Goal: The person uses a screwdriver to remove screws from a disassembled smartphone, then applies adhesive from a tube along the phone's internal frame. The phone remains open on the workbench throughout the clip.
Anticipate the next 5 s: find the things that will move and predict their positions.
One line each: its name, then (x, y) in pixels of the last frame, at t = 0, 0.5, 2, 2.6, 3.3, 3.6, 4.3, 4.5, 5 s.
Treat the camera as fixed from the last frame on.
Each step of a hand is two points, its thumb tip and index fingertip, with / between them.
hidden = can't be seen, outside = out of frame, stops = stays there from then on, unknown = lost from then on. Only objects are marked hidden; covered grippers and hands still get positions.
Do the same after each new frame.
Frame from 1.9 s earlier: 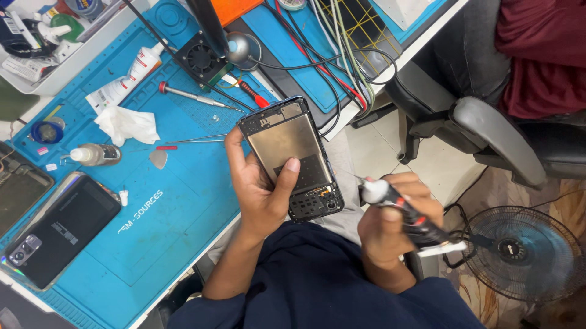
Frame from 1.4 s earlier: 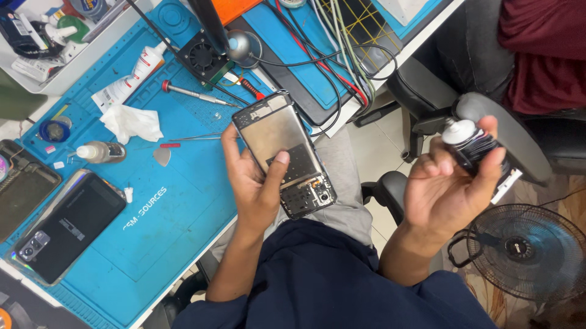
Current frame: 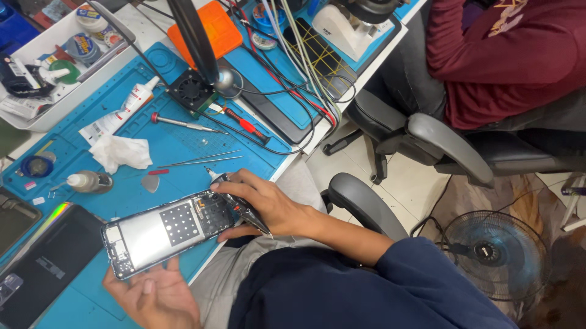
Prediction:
opened smartphone with exposed internals: (172, 229) (178, 236) (195, 217) stops
black adhesive tube: (243, 207) (230, 193) (235, 177) (338, 120) (247, 147) (236, 152) stops
left hand: (153, 278)/(117, 253) (131, 272)/(95, 261) (148, 221)/(101, 211) (93, 194)/(96, 184) (184, 194)/(182, 197) (184, 192)/(180, 196) (188, 190)/(182, 189) (191, 192)/(179, 194) (187, 190)/(182, 190)
right hand: (224, 243)/(216, 186) (225, 229)/(198, 179) (226, 213)/(198, 166) (307, 169)/(324, 89) (224, 178)/(211, 128) (212, 179)/(198, 133) stops

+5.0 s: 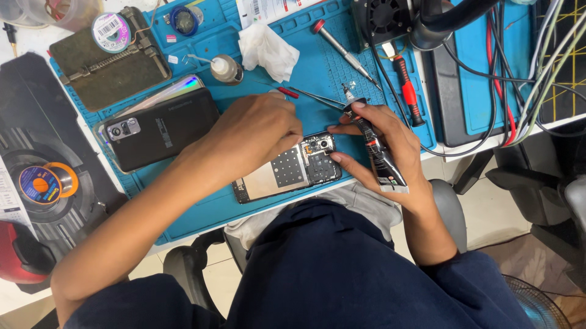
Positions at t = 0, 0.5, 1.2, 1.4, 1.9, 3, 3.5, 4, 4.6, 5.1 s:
left hand: (296, 145)/(291, 141) (287, 150)/(290, 149) (281, 154)/(282, 150) (271, 155)/(278, 152) (266, 157)/(280, 153) (266, 156)/(279, 151) (266, 155)/(280, 149) (267, 148)/(274, 140) (280, 132)/(279, 120) (236, 134)/(241, 121)

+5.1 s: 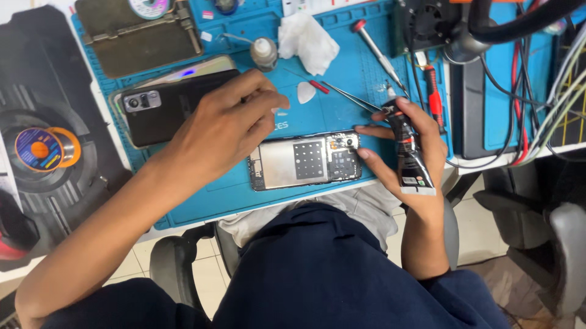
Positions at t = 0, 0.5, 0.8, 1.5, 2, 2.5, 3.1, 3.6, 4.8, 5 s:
black adhesive tube: (408, 148) (394, 143) (375, 126) (429, 99) (443, 100) (442, 103) (444, 103) (477, 112) stops
small piece of clear film: hidden (224, 155) (185, 152) (296, 100) (300, 92) (284, 114) hidden hidden hidden hidden
left hand: (273, 118)/(282, 105) (218, 149)/(207, 147) (174, 157)/(171, 143) (282, 103)/(282, 97) (300, 103)/(292, 85) (290, 97)/(294, 79) (279, 124)/(285, 112) (273, 119)/(286, 105) (295, 131)/(299, 119) (298, 129)/(301, 117)
right hand: (359, 150)/(399, 101) (361, 152)/(353, 108) (343, 147)/(329, 103) (405, 103)/(395, 75) (416, 102)/(402, 76) (414, 104)/(400, 78) (422, 105)/(403, 81) (491, 124)/(459, 92) (487, 125)/(450, 94) (487, 124)/(449, 94)

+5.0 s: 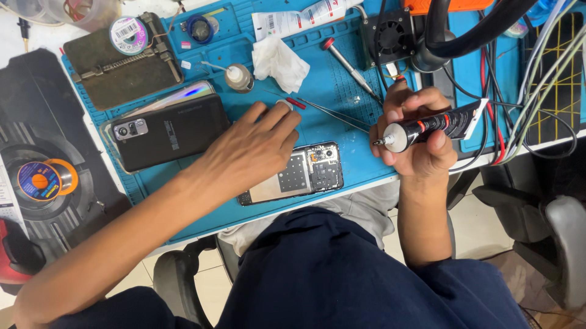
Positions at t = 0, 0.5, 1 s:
left hand: (276, 147)/(279, 136) (269, 155)/(274, 149) (276, 156)/(273, 157)

